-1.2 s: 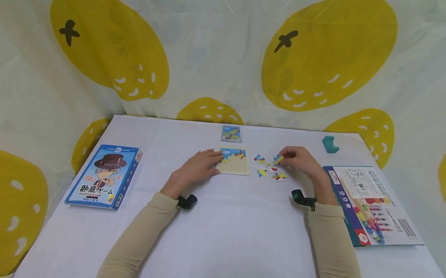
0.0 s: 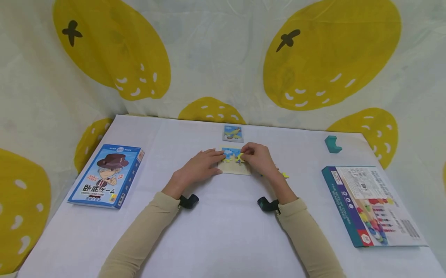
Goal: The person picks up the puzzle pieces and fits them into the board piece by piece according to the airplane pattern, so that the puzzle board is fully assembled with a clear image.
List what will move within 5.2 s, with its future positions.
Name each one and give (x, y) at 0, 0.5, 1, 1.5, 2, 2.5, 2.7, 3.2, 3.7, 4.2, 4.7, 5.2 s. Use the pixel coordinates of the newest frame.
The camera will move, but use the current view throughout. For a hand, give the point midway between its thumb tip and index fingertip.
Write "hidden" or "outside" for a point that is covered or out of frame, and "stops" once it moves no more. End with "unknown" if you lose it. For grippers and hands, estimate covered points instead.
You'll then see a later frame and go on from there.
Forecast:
right hand: (246, 155) (240, 156) (243, 157) (242, 157) (250, 152) (268, 150) (271, 151) (278, 160) (278, 162) (266, 159) (266, 159) (268, 154)

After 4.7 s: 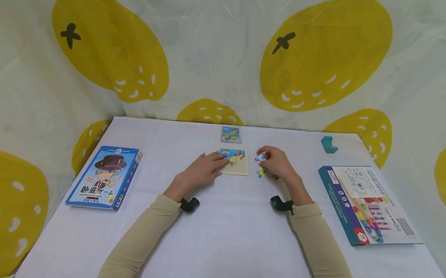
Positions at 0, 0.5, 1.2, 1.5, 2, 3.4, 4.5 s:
blue puzzle piece with red tip: (261, 157) (262, 154) (245, 157) (242, 160) stops
right hand: (264, 159) (265, 154) (251, 157) (247, 157) (245, 159) (256, 156) (271, 162)

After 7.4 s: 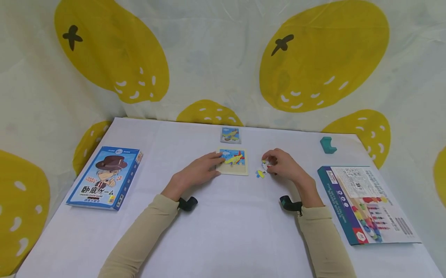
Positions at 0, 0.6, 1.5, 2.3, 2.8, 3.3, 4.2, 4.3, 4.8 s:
white and red puzzle piece: (266, 164) (261, 163) (229, 167) (225, 167) stops
right hand: (270, 166) (265, 162) (236, 165) (230, 166) (232, 165) (245, 160) (273, 163) (276, 165) (281, 171)

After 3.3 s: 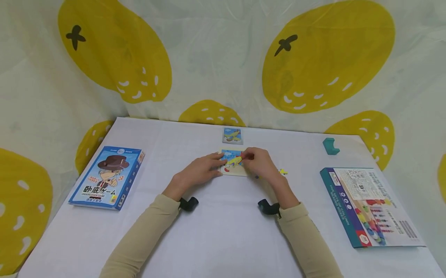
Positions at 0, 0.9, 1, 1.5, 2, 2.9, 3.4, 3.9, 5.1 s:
yellow, red and gray puzzle piece: (283, 172) (283, 172) (283, 172) (280, 171) (278, 169) (247, 165) (237, 167) stops
right hand: (247, 160) (275, 164) (278, 166) (283, 172) (281, 171) (253, 164) (245, 166) (240, 168) (257, 169)

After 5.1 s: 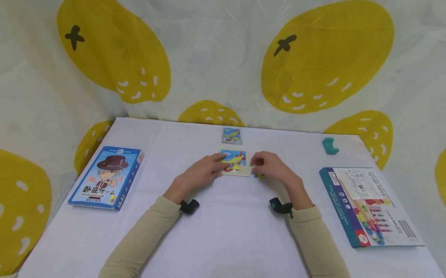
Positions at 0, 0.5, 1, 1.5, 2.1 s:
right hand: (257, 168) (264, 174) (264, 176) (259, 169) unknown

